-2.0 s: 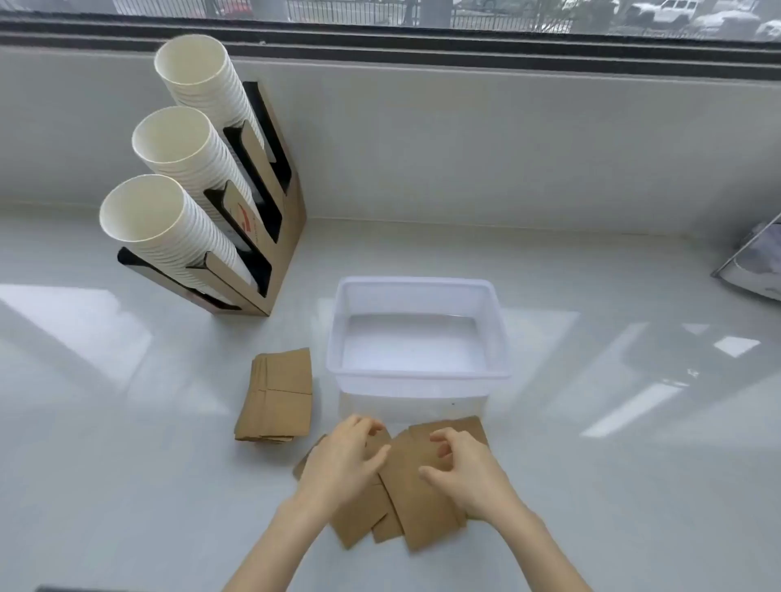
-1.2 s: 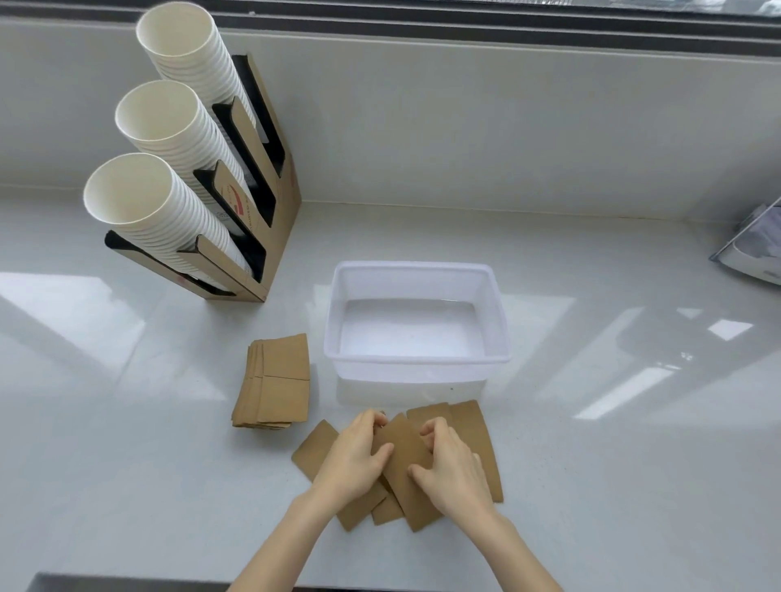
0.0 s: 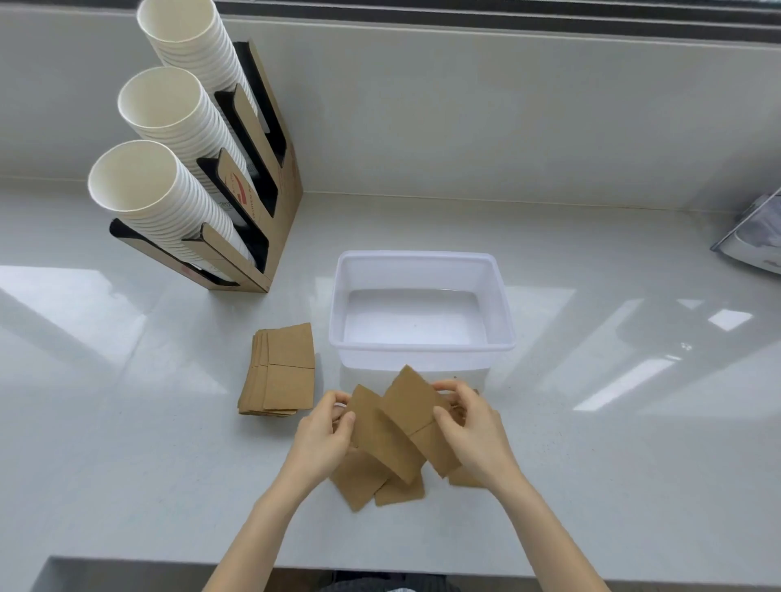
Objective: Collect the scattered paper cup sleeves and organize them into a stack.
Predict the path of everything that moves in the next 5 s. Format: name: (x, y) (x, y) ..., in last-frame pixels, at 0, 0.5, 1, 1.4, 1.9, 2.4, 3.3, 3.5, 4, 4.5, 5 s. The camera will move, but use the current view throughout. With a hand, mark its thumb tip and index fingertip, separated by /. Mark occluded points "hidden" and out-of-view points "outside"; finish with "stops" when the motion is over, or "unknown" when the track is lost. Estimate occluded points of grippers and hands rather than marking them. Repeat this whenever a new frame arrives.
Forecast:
brown paper cup sleeve: (382, 437) (380, 446) (379, 432) (377, 433) (368, 434) (354, 431) (329, 421) (335, 421) (343, 428) (356, 430) (306, 412)
brown paper cup sleeve: (422, 420) (395, 434) (381, 429) (377, 432) hidden hidden hidden hidden hidden hidden hidden
brown paper cup sleeve: (467, 470) (467, 470) (466, 432) (430, 418) (391, 443) (347, 440) (320, 431) (329, 433) hidden hidden hidden
brown paper cup sleeve: (400, 486) (400, 486) (400, 486) (400, 486) (400, 486) (400, 486) (405, 441) (420, 433) (394, 426) (358, 431) (305, 413)
brown paper cup sleeve: (355, 474) (355, 474) (355, 474) (355, 474) (355, 474) (355, 474) (355, 474) (355, 474) (355, 474) (355, 474) (349, 453)
left hand: (349, 408)/(359, 406) (366, 417)/(367, 411) (348, 413)/(349, 403) (350, 414)/(351, 404) (348, 413)/(363, 415) (329, 414)/(328, 396) (302, 408)/(302, 390) (309, 408)/(308, 390) (323, 408)/(335, 398) (333, 409)/(331, 394) (277, 400)/(268, 383)
right hand: (435, 403)/(425, 386) (405, 411)/(400, 397) (444, 443)/(485, 418) (421, 442)/(435, 383) (394, 459)/(388, 395) (385, 420)/(393, 381) (401, 435)/(415, 422) (429, 414)/(429, 410) (416, 396)/(399, 390) (374, 401)/(370, 388) (349, 471)/(374, 410)

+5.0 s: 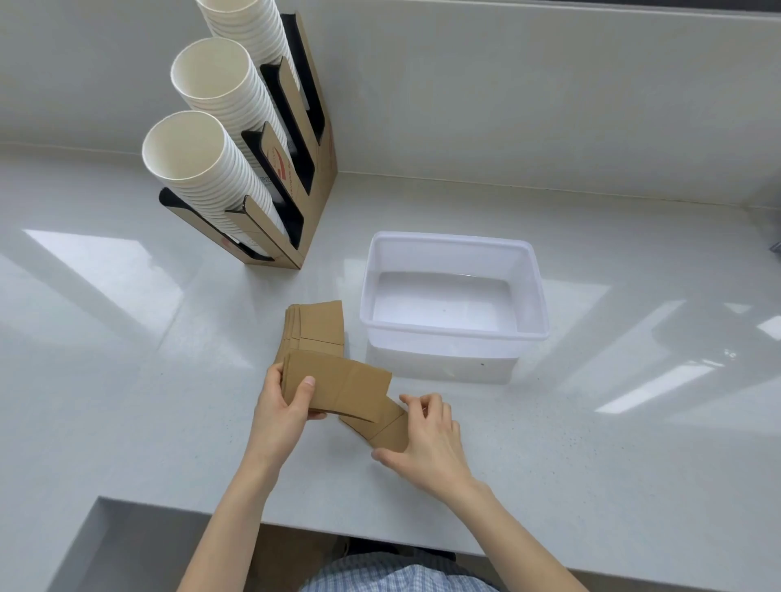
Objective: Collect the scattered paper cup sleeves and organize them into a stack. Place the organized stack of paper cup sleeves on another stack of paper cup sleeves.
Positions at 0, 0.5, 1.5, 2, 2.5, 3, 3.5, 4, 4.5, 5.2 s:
brown paper cup sleeve: (336, 386) (337, 385) (387, 403) (413, 394) (426, 412) (424, 413) (420, 405) (376, 372) (335, 348) (314, 338)
brown paper cup sleeve: (381, 425) (409, 408) (390, 408) hidden hidden hidden hidden hidden hidden hidden
left hand: (308, 372)/(300, 355) (311, 372)/(303, 353) (365, 382)/(364, 373) (384, 388)/(386, 374) (394, 419)/(399, 384) (388, 417)/(393, 402) (387, 405)/(391, 397) (350, 349)/(355, 346) (316, 317)/(315, 303) (300, 316)/(294, 295)
right hand: (372, 446)/(399, 390) (411, 432)/(430, 383) (390, 429)/(392, 370) (448, 398)/(446, 371) (466, 429)/(448, 391) (458, 429)/(441, 391) (450, 409)/(439, 384) (397, 392)/(397, 381) (349, 339)/(346, 339) (326, 335)/(333, 334)

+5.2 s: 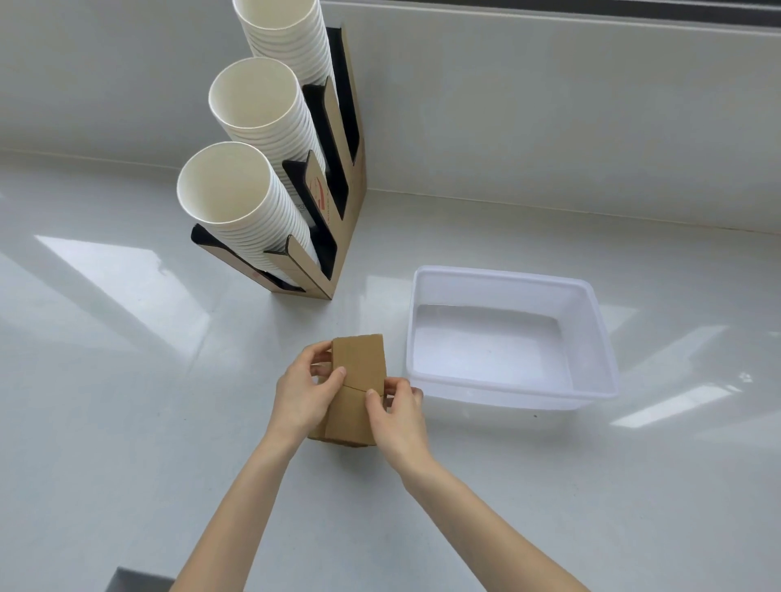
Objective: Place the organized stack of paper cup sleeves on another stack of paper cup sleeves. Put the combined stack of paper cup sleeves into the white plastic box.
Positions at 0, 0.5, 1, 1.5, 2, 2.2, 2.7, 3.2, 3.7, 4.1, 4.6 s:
stack of brown paper cup sleeves: (344, 399) (347, 394) (351, 404) (351, 422) (364, 432) (381, 421) (445, 425) (491, 445) (492, 453) stops
left hand: (340, 364)/(333, 339) (336, 368)/(318, 359) (346, 381)/(345, 376) (345, 401)/(353, 396) (351, 410)/(364, 396) (365, 405)/(358, 381) (426, 440)/(406, 388) (460, 478)/(443, 411) (468, 490)/(440, 395) (487, 492)/(443, 390) (483, 489)/(451, 395)
right hand: (370, 387)/(374, 382) (363, 388)/(372, 372) (367, 398)/(363, 384) (368, 414)/(363, 390) (383, 431)/(403, 383) (400, 463)/(425, 399) (469, 469)/(476, 399) (514, 487)/(525, 405) (501, 483)/(536, 412) (533, 433)/(532, 404) (523, 446)/(535, 408)

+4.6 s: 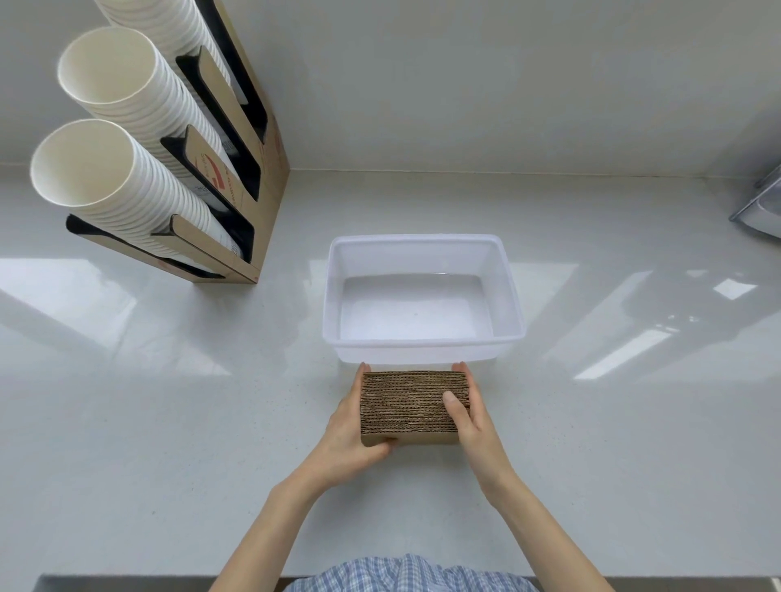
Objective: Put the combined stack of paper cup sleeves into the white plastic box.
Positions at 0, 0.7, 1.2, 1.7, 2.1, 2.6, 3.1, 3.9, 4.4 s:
stack of brown paper cup sleeves: (414, 406) (411, 401) (416, 407) (408, 382) (390, 353) (404, 353) (403, 286) (362, 302) (356, 305)
left hand: (402, 440)/(372, 357) (391, 433)/(373, 365) (387, 443)/(380, 374) (386, 385)/(377, 328) (368, 345)/(373, 315) (381, 333)/(384, 292) (342, 256)/(349, 249) (327, 281)/(326, 272) (326, 281)/(325, 270)
right hand: (439, 395)/(454, 360) (428, 433)/(450, 361) (430, 447)/(446, 367) (425, 417)/(437, 351) (430, 349)/(421, 348) (393, 338)/(395, 323) (399, 266)/(392, 285) (355, 285)/(366, 301) (349, 281)/(361, 297)

